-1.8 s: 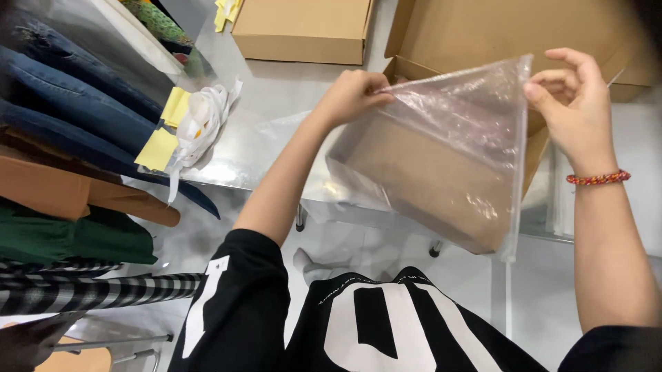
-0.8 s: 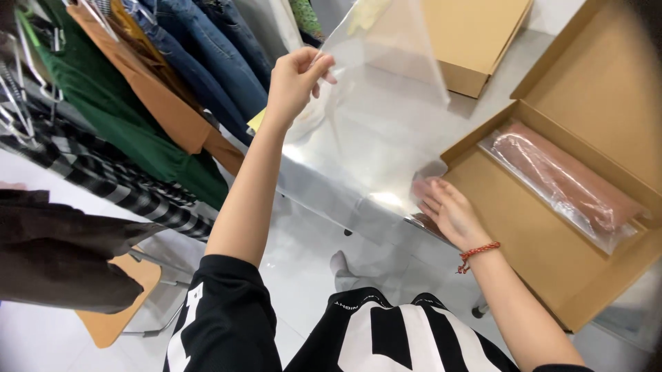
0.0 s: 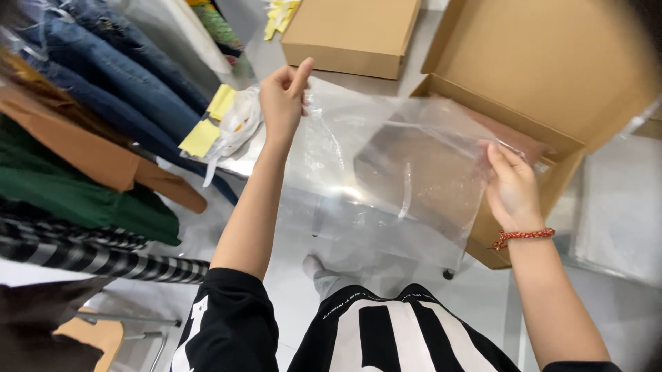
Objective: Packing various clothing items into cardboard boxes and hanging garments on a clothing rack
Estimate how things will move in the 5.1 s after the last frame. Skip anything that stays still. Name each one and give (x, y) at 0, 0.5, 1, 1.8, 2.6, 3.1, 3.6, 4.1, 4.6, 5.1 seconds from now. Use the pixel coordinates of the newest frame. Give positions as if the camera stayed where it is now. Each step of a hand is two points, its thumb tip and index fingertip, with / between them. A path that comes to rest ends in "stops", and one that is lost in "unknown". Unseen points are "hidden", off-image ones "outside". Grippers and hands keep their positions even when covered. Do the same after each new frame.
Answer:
clear plastic zip bag: (388, 170) (490, 141) (486, 143) (405, 157) (617, 258) outside (650, 208) (641, 209) (647, 212) (647, 212)
left hand: (310, 61)/(303, 92) (343, 43)/(375, 85) (400, 102)/(394, 46) (336, 139)/(341, 143) (513, 182)/(528, 180) outside (596, 235)/(582, 206) (582, 238)/(577, 207) outside (658, 186)/outside
right hand: (491, 149)/(481, 145) (649, 156)/(627, 143) (590, 156)/(638, 126) (471, 188)/(503, 196) (620, 355)/(621, 350) outside (643, 269)/(622, 280) (642, 197)/(654, 185) (638, 212)/(659, 192) (643, 203)/(661, 189)

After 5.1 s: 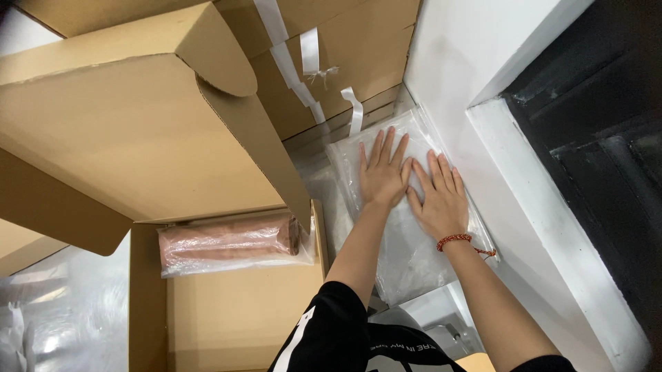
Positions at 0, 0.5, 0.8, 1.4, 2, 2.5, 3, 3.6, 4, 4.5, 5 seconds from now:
clear plastic zip bag: (235, 245) (235, 245) (235, 245) (235, 245) (235, 245) (235, 245) (235, 245) (260, 231) (253, 242) (232, 297) (218, 355)
brown trousers: (229, 241) (229, 241) (229, 241) (229, 241) (229, 241) (229, 241) (229, 241) (257, 228) (254, 233) (226, 276) (230, 289)
left hand: (411, 160)/(407, 136) (395, 157)/(397, 136) (399, 150)/(401, 127) (434, 163)/(440, 143) (434, 260)/(426, 221) (395, 293)/(381, 252) (209, 282)/(182, 262) (195, 258)/(176, 230) (182, 227)/(172, 211) (141, 289)/(141, 264) outside/(122, 365)
right hand: (408, 189)/(415, 161) (406, 187)/(413, 161) (407, 186)/(415, 160) (426, 215)/(436, 188) (435, 233)/(447, 206) (419, 253)/(446, 208) (289, 281)/(299, 241) (318, 246)/(325, 241) (304, 239)/(318, 227) (313, 319)/(329, 288) outside/(327, 366)

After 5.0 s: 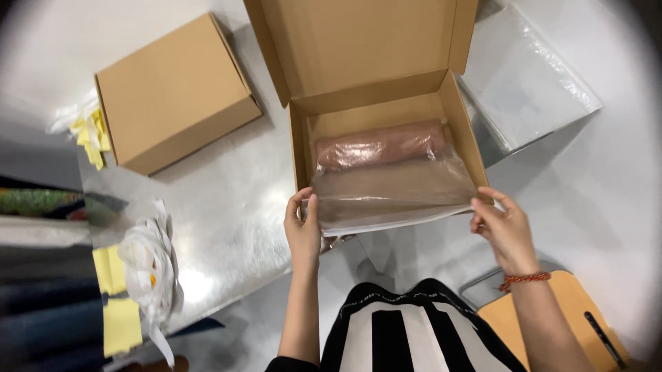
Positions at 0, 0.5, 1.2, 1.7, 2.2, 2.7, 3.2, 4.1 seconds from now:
clear plastic zip bag: (391, 181) (398, 216) (396, 226) (401, 222) (416, 229) (415, 227) (423, 234) (420, 236)
left hand: (313, 196)/(312, 188) (332, 275)/(316, 265) (485, 312)/(481, 311) (445, 293)/(449, 306) (337, 319)/(345, 343) (468, 315)/(461, 293) (477, 301)/(483, 292) (480, 303)/(473, 302)
right hand: (474, 201)/(482, 189) (488, 241)/(493, 228) (489, 303)/(484, 304) (509, 293)/(503, 297) (530, 284)/(534, 294) (538, 280)/(535, 288) (543, 280)/(539, 291) (536, 275)/(531, 285)

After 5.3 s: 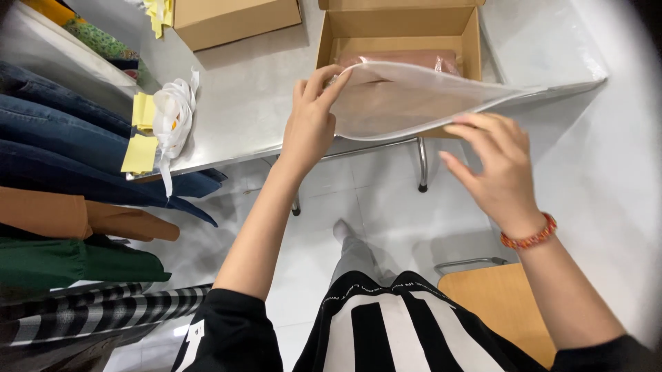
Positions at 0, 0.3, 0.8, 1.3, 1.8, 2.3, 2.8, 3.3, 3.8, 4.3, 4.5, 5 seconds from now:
clear plastic zip bag: (409, 95) (409, 90) (424, 96) (419, 107) (423, 154) (452, 137) (446, 136) (449, 135) (447, 124) (425, 36) (414, 12) (412, 26)
brown trousers: (398, 66) (398, 66) (398, 66) (410, 71) (413, 84) (400, 78) (384, 82) (379, 77) (372, 59) (450, 73) (477, 65) (485, 58)
left hand: (309, 121)/(352, 69) (313, 112)/(354, 52) (341, 119)/(370, 52) (338, 39)/(353, 33) (391, 68)/(391, 67) (397, 50)/(394, 64) (392, 16)/(394, 18) (372, 11)/(372, 15) (376, 0)/(378, 5) outside outside (321, 44)/(326, 46)
right hand: (443, 148)/(448, 131) (450, 114)/(456, 122) (363, 124)/(371, 110) (424, 77)/(445, 46) (414, 85)/(423, 99) (410, 71)/(414, 67) (407, 85)/(415, 58) (406, 66)/(417, 46) (392, 22)/(402, 11) (478, 60)/(486, 68) (532, 47)/(519, 50) (541, 45)/(530, 59)

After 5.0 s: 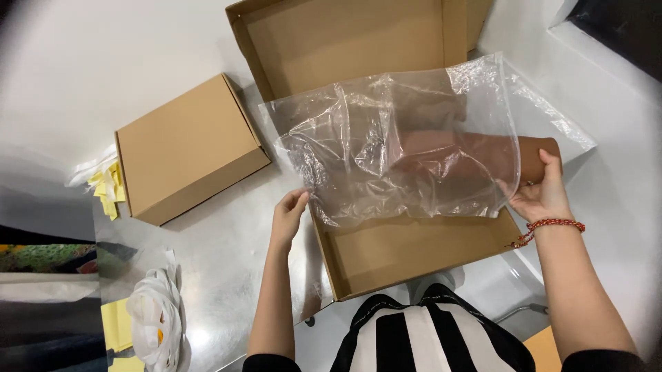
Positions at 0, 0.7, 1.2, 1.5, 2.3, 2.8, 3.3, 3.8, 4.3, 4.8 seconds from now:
clear plastic zip bag: (393, 147) (385, 183) (385, 196) (391, 202) outside stops
brown trousers: (476, 157) (479, 189) (574, 208) (595, 248) (563, 351) outside outside outside outside outside
left hand: (306, 194)/(310, 190) (272, 183)/(276, 186) (271, 194)/(278, 198) (275, 195)/(277, 196) (518, 356)/(500, 329) outside outside outside outside outside
right hand: (540, 149)/(525, 154) (521, 158)/(521, 152) outside/(631, 179) outside/(652, 221) (648, 293)/(562, 273) outside outside outside outside outside

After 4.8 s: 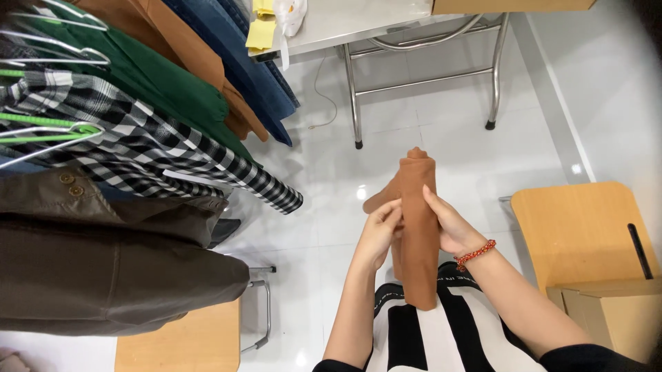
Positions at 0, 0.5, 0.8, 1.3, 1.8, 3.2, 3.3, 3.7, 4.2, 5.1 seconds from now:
brown trousers: (417, 227) (411, 230) (401, 211) (436, 192) (422, 177) (392, 190) (394, 178) (397, 137) (385, 167) (334, 194)
left hand: (403, 207)/(411, 197) (422, 209)/(414, 220) (418, 203)/(391, 212) (421, 176)/(407, 158) (406, 186)/(414, 178) (367, 175)/(366, 169) (367, 172)/(367, 162) (407, 144)/(399, 139) (388, 174)/(381, 169) (305, 204)/(304, 197)
right hand: (421, 187)/(403, 189) (418, 175)/(393, 186) (418, 187)/(402, 176) (443, 167)/(428, 172) (442, 154)/(424, 154) (424, 172)/(417, 172) (434, 164)/(429, 178) (398, 150)/(397, 129) (386, 172)/(381, 161) (346, 163)/(334, 160)

